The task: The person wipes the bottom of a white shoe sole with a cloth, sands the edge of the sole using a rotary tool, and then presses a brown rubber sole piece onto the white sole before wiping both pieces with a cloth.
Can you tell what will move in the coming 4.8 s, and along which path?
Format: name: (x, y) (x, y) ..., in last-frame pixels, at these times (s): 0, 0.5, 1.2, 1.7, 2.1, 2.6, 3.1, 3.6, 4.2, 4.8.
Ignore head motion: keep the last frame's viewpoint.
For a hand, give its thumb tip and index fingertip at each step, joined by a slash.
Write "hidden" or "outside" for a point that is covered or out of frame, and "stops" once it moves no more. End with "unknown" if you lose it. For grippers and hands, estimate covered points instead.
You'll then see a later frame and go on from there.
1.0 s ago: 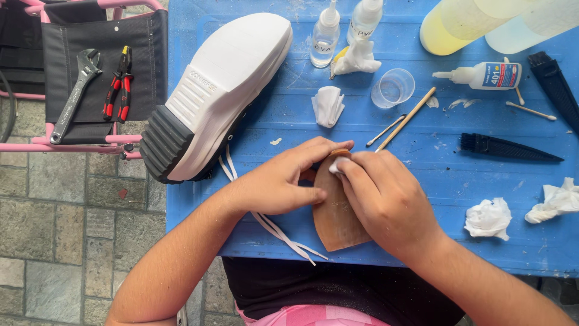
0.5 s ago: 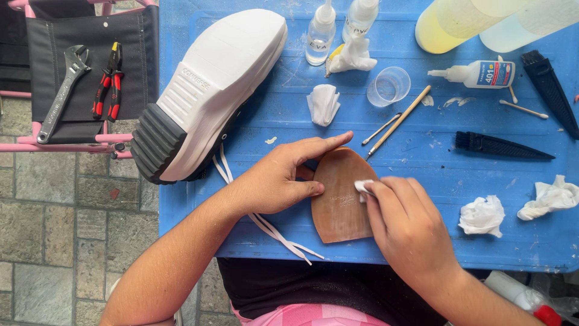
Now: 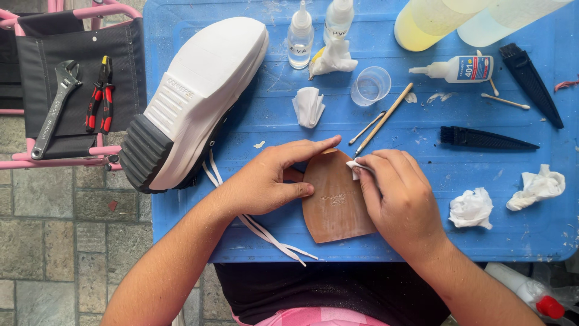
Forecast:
brown rubber sole piece: (337, 197) (335, 197) (337, 197) (333, 199) (298, 209) (268, 186) stops
small white wiping cloth: (356, 168) (363, 208) (340, 236) (363, 244) (470, 189) (494, 188) (488, 182) (498, 192) stops
small clear plastic cup: (371, 86) (371, 86) (371, 86) (371, 86) (371, 86) (371, 86) (371, 86) (371, 86) (370, 92) (369, 100)
crumpled white tissue ball: (471, 209) (471, 209) (471, 209) (471, 209) (501, 205) (537, 201) hidden hidden (538, 198) (538, 198)
left hand: (310, 195)/(340, 138) (310, 193)/(338, 140) (308, 193)/(335, 139) (309, 195)/(333, 133) (297, 189)/(311, 162) (330, 249)/(291, 175) (314, 231)/(280, 164) (314, 221)/(296, 174) (317, 258)/(314, 253) (317, 259)/(312, 256)
right hand: (361, 175)/(365, 164) (364, 220)/(367, 204) (346, 244)/(349, 228) (369, 253)/(374, 241) (467, 201)/(484, 202) (493, 202)/(501, 197) (499, 199)/(505, 197) (456, 170)/(483, 150) (361, 110)/(376, 72) (360, 120)/(376, 80)

